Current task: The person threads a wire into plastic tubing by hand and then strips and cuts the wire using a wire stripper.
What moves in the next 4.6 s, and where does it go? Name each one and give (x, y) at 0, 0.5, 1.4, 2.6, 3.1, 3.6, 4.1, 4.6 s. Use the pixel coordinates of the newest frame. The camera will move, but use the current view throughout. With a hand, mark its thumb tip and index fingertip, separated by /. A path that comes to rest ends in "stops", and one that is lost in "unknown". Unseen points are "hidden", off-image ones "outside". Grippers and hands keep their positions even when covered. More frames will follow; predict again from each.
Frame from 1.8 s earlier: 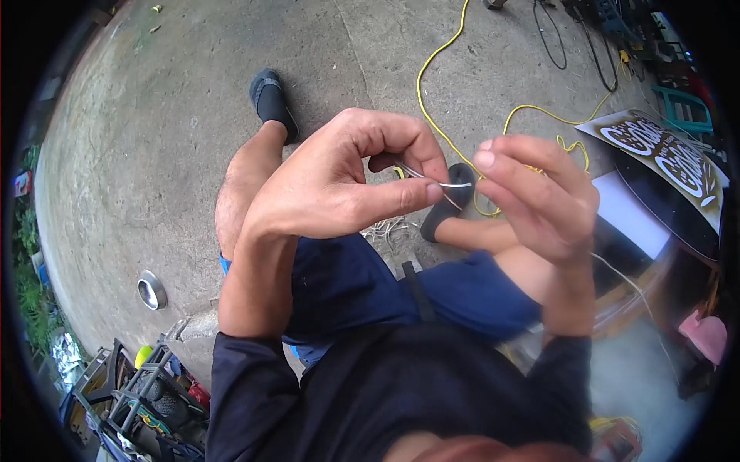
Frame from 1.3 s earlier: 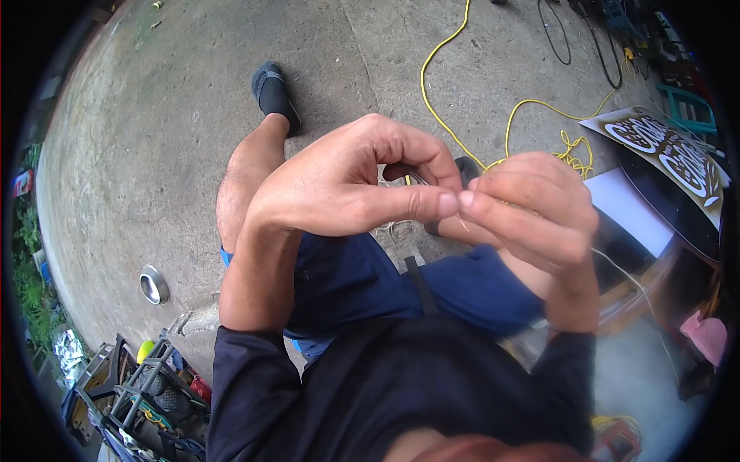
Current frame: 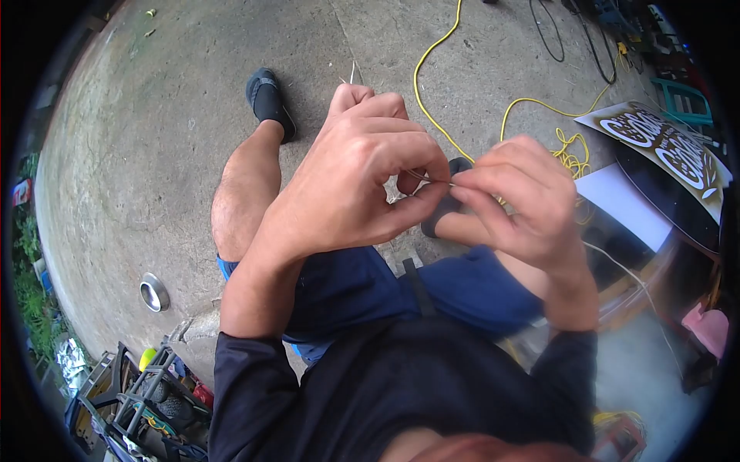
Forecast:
short silvery two-strand wire: (419, 177) (406, 188) (414, 188) (426, 185) (419, 187) (429, 174) (424, 175) (428, 171)
left hand: (424, 184)/(431, 179) (438, 225)/(437, 211) (437, 219)/(433, 206) (447, 210)/(448, 196) (435, 167)/(449, 165) (437, 185)/(442, 179) (441, 188)/(439, 184) (433, 174)/(443, 169)
right hand: (463, 187)/(470, 180) (473, 219)/(458, 209) (478, 206)/(467, 194) (480, 213)/(487, 202) (494, 178)/(499, 183) (472, 183)/(478, 172) (481, 181)/(490, 163) (485, 180)/(493, 183)

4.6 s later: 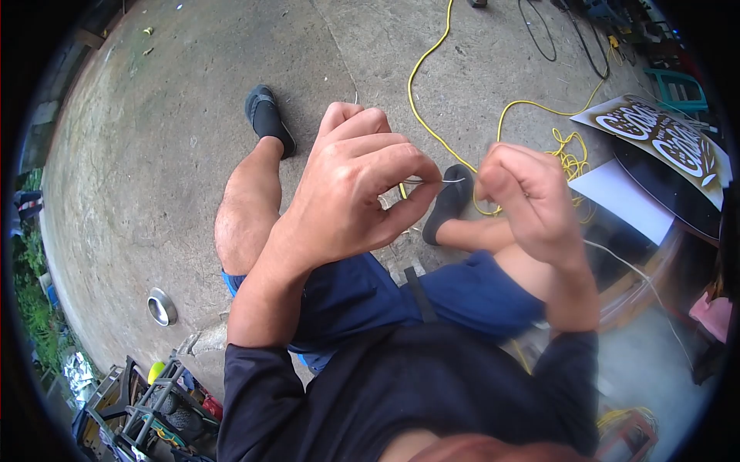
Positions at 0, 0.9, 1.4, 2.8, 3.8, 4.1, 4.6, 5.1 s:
short silvery two-strand wire: (414, 181) (419, 124) (463, 147) (449, 160) (446, 182) (428, 170) (441, 185) (424, 173)
left hand: (419, 184)/(427, 179) (417, 135)/(425, 147) (458, 208)/(483, 202) (445, 153)/(450, 138) (451, 186)/(443, 182) (442, 180)/(439, 166) (445, 194)/(441, 190) (440, 181)/(432, 164)
right hand: (470, 187)/(479, 189) (521, 114)/(514, 109) (473, 121)/(446, 161) (434, 172)/(439, 173) (490, 193)/(471, 170) (464, 188)/(468, 179) (469, 202)/(464, 199) (457, 188)/(463, 171)

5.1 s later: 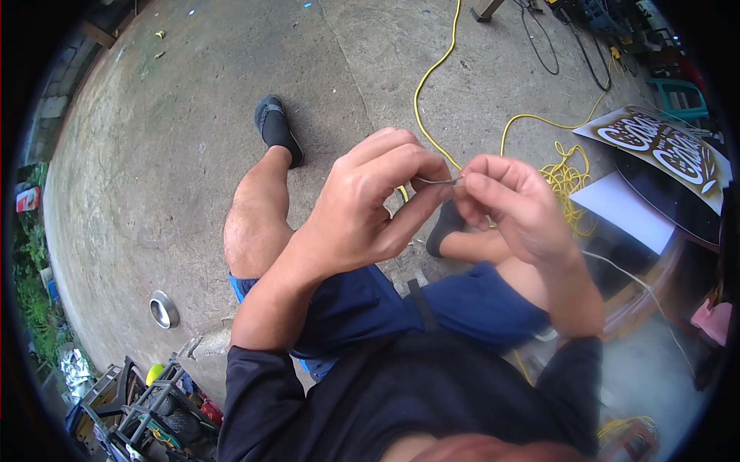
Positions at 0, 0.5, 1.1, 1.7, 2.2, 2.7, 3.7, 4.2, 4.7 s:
short silvery two-strand wire: (430, 181) (424, 189) (424, 183) (415, 172) (433, 191) (442, 209) (434, 188) (437, 188) (433, 192)
left hand: (444, 189)/(438, 173) (442, 204)/(433, 193) (438, 194)/(426, 188) (428, 185)/(421, 171) (439, 199)/(438, 189) (438, 211)/(421, 207) (419, 195)/(423, 179) (422, 182)/(430, 173) (429, 199)/(431, 187)
right hand: (460, 196)/(466, 181) (466, 198)/(464, 190) (470, 201)/(464, 193) (463, 181)/(471, 160) (458, 200)/(463, 196) (472, 208)/(458, 187) (466, 186)/(475, 150) (443, 189)/(453, 191) (465, 201)/(457, 188)

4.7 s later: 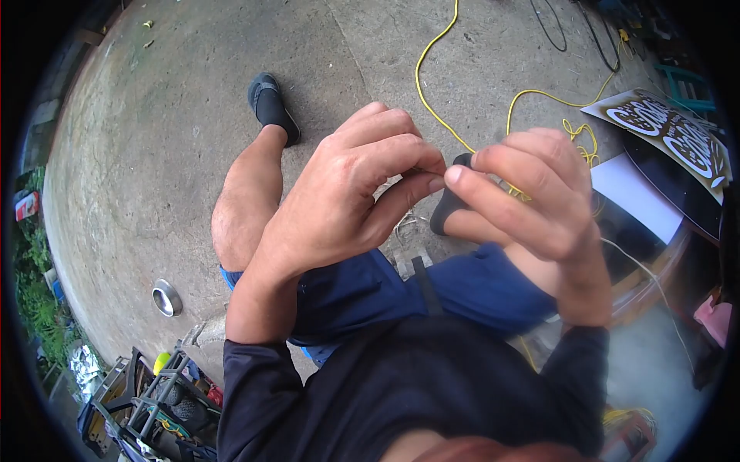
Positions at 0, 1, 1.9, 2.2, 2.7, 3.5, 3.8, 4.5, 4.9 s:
short silvery two-strand wire: (437, 174) (439, 183) (448, 173) (448, 172) (449, 170) (450, 168) (448, 175) (428, 117) (406, 134)
left hand: (433, 182)/(435, 169) (431, 192)/(432, 177) (426, 174)/(433, 160) (420, 186)/(433, 162) (425, 174)/(431, 159) (424, 175)/(428, 161) (428, 181)/(434, 167) (420, 127)/(420, 116) (438, 98)/(440, 92)
right hand: (474, 185)/(465, 171) (471, 194)/(464, 180) (462, 176)/(469, 152) (452, 181)/(465, 185) (470, 179)/(461, 156) (472, 160)/(484, 142) (464, 186)/(467, 172) (548, 100)/(531, 105) (440, 154)/(433, 153)

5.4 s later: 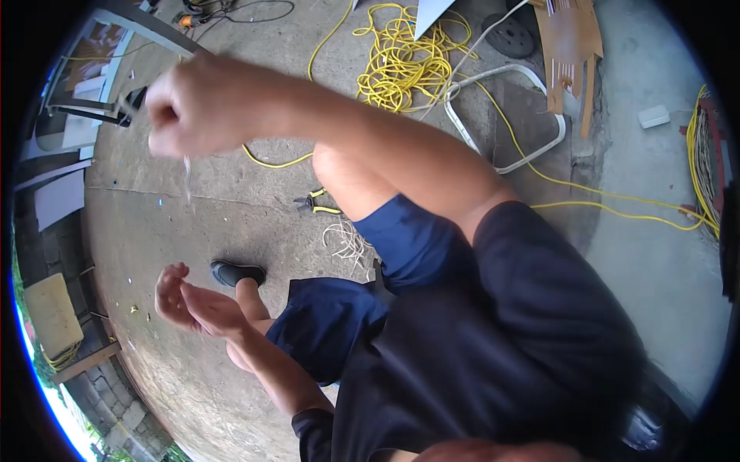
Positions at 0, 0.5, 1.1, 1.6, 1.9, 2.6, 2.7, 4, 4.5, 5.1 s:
short silvery two-strand wire: (187, 176) (476, 172) (460, 158) (460, 158) hidden hidden hidden hidden hidden hidden
short silvery two-strand wire: hidden hidden hidden hidden hidden hidden hidden (259, 228) (184, 235) (177, 252)
left hand: (180, 286)/(172, 278) (479, 259)/(446, 221) (435, 261)/(449, 254) (311, 290)/(332, 333) (283, 356)/(304, 395) (227, 269)/(223, 266) (200, 247)/(199, 246) (205, 259)/(208, 263) (161, 231)/(167, 222) (139, 254)/(147, 245)
right hand: (165, 137)/(178, 129) (459, 141)/(461, 147) (462, 159)/(466, 161) (458, 157)/(463, 156) (455, 157)/(463, 154) (327, 120)/(326, 111) (258, 220)/(260, 205) (268, 233)/(270, 227) (199, 240)/(203, 235) (194, 257)/(204, 259)

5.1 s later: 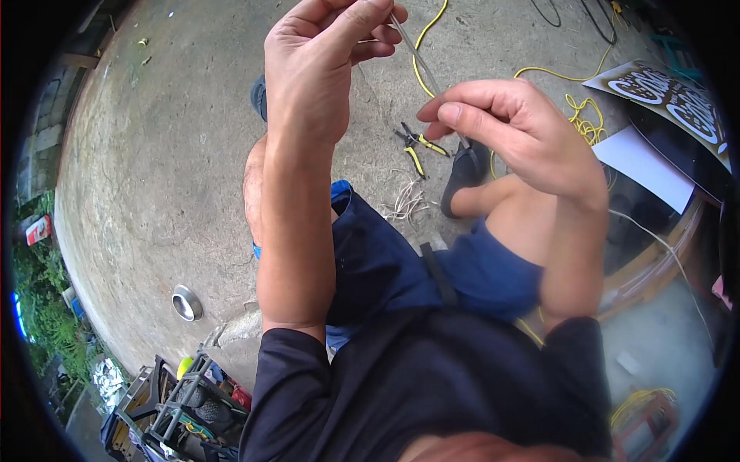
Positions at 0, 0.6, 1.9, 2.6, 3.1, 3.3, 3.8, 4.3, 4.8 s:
short silvery two-strand wire: (423, 69) (490, 94) (485, 82) (463, 66) (468, 116) (439, 104) (367, 82) (392, 88) (412, 95)
left hand: outside (481, 106)/(476, 84) (471, 91)/(471, 78) (467, 110)/(469, 105) (463, 123)/(458, 118) (463, 125)/(459, 118) (440, 148)/(449, 130) (464, 166)/(462, 144) (469, 170)/(465, 148)
right hand: (445, 113)/(424, 119) (492, 64)/(487, 56) (494, 94)/(502, 82) (490, 120)/(503, 105) (490, 130)/(499, 123) (485, 130)/(498, 115) (465, 142)/(477, 128) (470, 157)/(490, 150) (479, 168)/(499, 162)

